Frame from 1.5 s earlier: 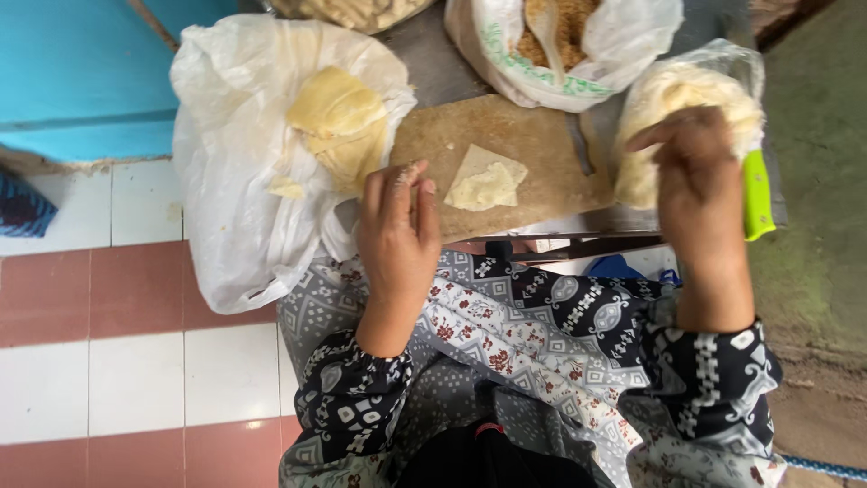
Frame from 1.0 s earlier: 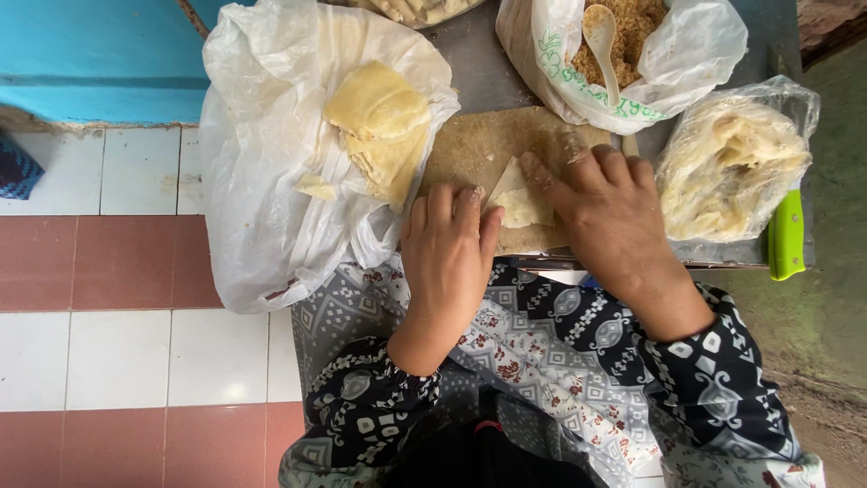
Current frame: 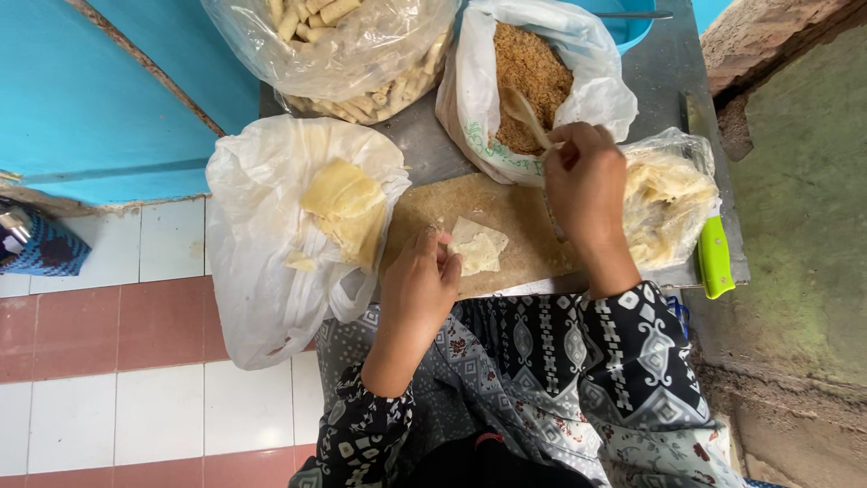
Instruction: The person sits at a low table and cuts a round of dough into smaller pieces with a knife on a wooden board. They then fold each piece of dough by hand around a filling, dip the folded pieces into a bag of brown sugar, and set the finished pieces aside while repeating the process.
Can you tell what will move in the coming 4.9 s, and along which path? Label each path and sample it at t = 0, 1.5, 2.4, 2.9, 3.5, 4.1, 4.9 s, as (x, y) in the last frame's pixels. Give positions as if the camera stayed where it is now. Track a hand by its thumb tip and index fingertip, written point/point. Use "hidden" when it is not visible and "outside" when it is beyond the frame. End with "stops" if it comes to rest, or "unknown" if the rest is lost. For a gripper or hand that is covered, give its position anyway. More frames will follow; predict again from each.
small pale dough wrapper with filling: (477, 247) (460, 252) (461, 248) (462, 247) (463, 249) stops
cream plastic spoon: (532, 122) (567, 121) (578, 131) (587, 131) (581, 130) (496, 244) (535, 135)
left hand: (457, 256)/(445, 243) (440, 254)/(432, 232) (434, 253)/(425, 223) (438, 250)/(427, 218) (436, 252)/(425, 217) (441, 254)/(424, 217) (463, 253)/(453, 217)
right hand: (559, 149)/(560, 131) (612, 109)/(599, 114) (627, 116)/(615, 120) (634, 120)/(622, 123) (635, 121)/(622, 124) (544, 236)/(536, 234) (547, 176)/(540, 163)

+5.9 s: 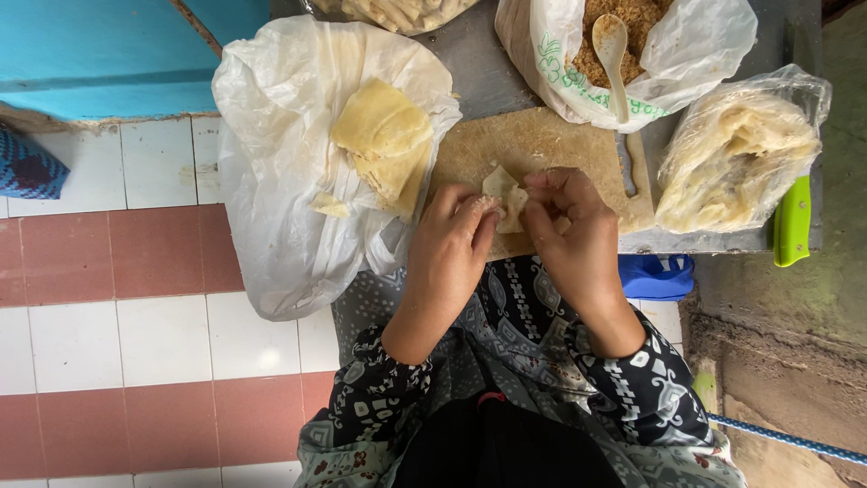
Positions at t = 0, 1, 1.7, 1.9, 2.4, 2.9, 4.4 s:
small pale dough wrapper with filling: (505, 199) (499, 190) (493, 189) (494, 192) (495, 196) (489, 190) hidden
left hand: (494, 214)/(488, 200) (491, 228)/(495, 208) (483, 218)/(474, 204) (487, 202)/(475, 196) (478, 216)/(474, 194) (481, 231)/(475, 176) (260, 141)/(223, 111)
right hand: (527, 202)/(533, 184) (516, 209)/(522, 207) (502, 224)/(505, 202) (505, 210)/(507, 198) (501, 219)/(510, 195) (498, 223)/(504, 177) (425, 38)/(421, 30)

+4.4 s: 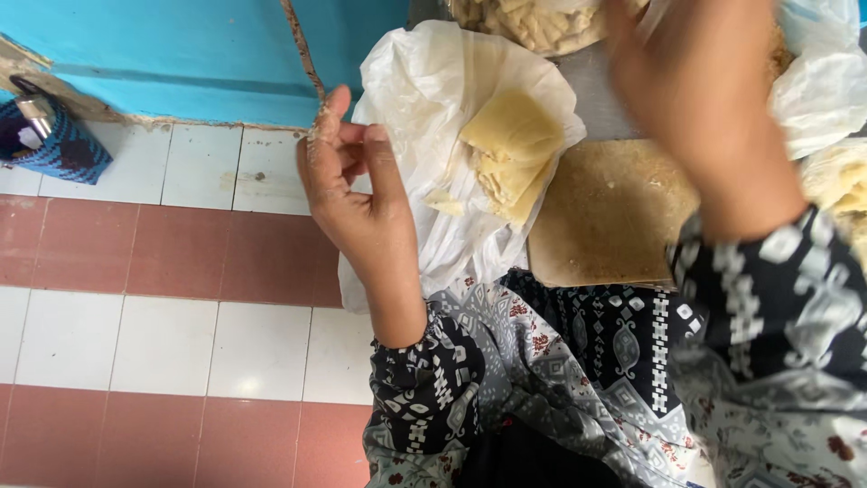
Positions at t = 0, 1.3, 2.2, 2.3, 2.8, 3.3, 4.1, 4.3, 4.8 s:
knife with green handle: outside outside (849, 238) (844, 232) outside (617, 280) (637, 291) (645, 291) (641, 275)
folded pale yellow dough sheet: hidden (602, 223) (625, 215) (589, 228) (623, 178) (583, 221) (578, 215) stops
left hand: (374, 133)/(348, 98) (557, 176)/(557, 163) (609, 213)/(609, 169) (579, 211)/(579, 172) (610, 193)/(591, 154) (566, 239)/(555, 210) (586, 265)/(567, 208) (591, 270)/(572, 211) (590, 272)/(571, 212)
right hand: (563, 57)/(564, 48) (605, 268)/(596, 237) (831, 256)/(866, 225) (829, 250)/(865, 217) (844, 341)/outside (607, 360)/(621, 298) (624, 360)/(637, 307) (636, 362)/(644, 304) (638, 335)/(640, 286)

